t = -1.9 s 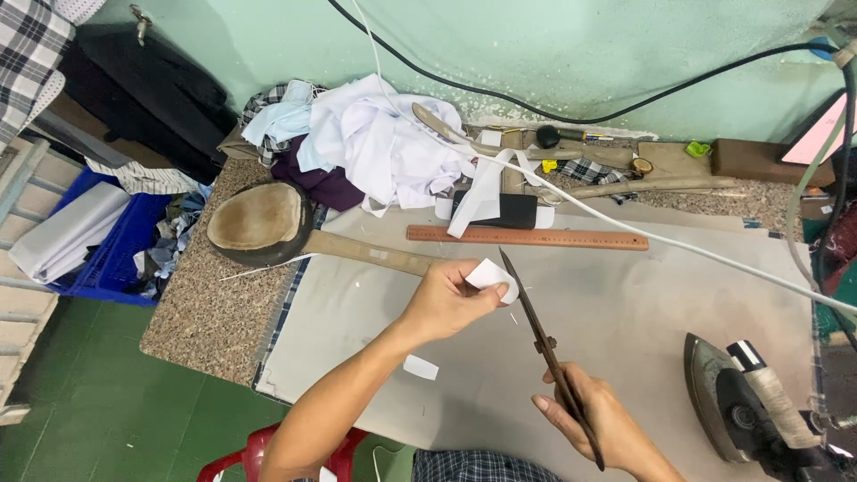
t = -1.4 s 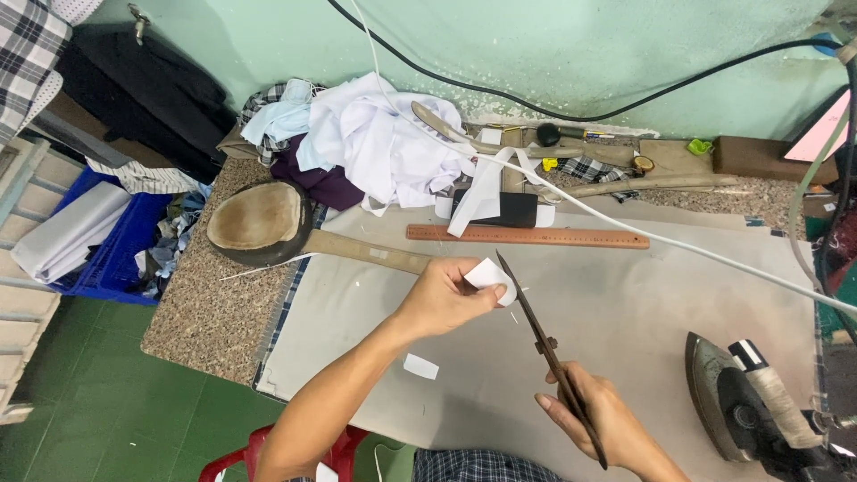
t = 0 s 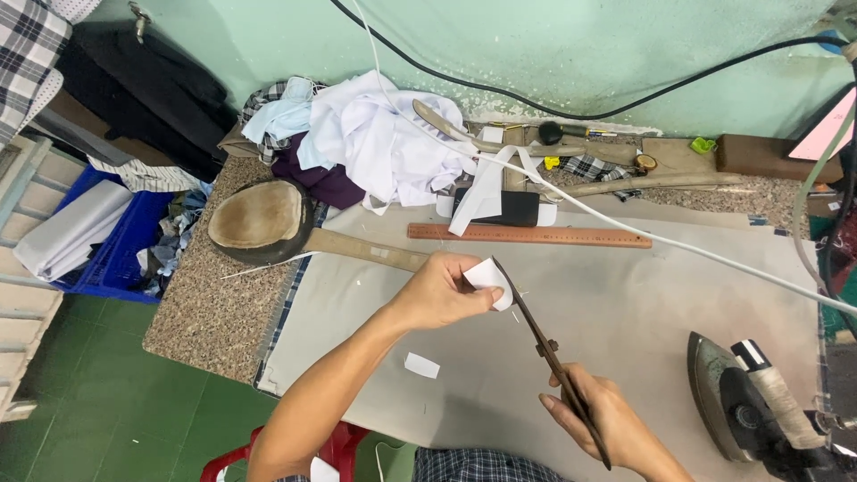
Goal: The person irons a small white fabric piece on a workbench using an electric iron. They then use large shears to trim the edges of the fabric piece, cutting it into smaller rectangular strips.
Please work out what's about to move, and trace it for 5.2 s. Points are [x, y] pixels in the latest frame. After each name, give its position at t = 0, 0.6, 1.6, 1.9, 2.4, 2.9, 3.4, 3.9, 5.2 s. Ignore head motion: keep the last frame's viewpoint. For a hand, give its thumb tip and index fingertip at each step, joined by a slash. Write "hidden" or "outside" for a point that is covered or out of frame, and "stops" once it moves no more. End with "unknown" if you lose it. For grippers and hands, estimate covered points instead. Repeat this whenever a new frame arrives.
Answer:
large dark metal shears: [549, 352] [563, 330] [520, 342] [512, 351] [515, 345] [519, 345] stops
small white fabric piece: [489, 280] [486, 286] [459, 284] [465, 273] stops
left hand: [500, 293]/[498, 301] [496, 294]/[501, 292] [472, 286]/[477, 277] [477, 276]/[480, 269] stops
right hand: [546, 402]/[554, 389] [547, 387]/[552, 371] [518, 410]/[503, 366] [506, 412]/[497, 391] [500, 408]/[501, 376] [503, 400]/[510, 384] [506, 398]/[514, 382] stops

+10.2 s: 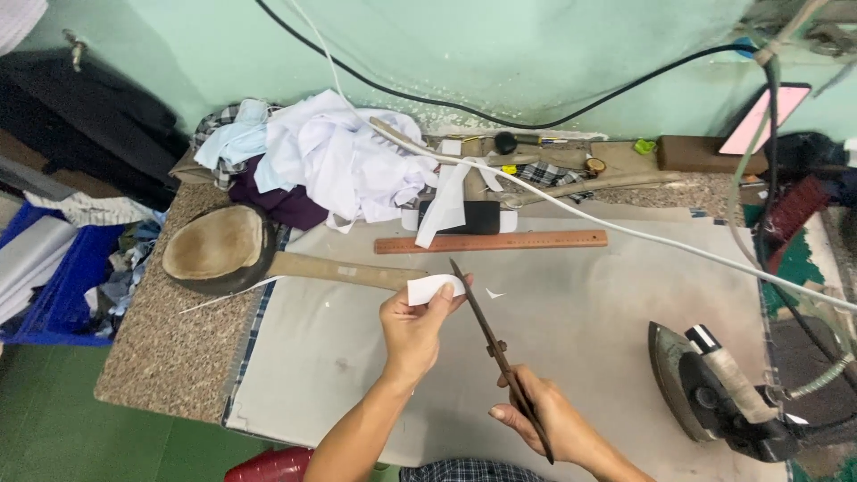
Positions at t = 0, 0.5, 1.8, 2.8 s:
left hand: [448, 288]/[451, 283] [463, 296]/[466, 290] stops

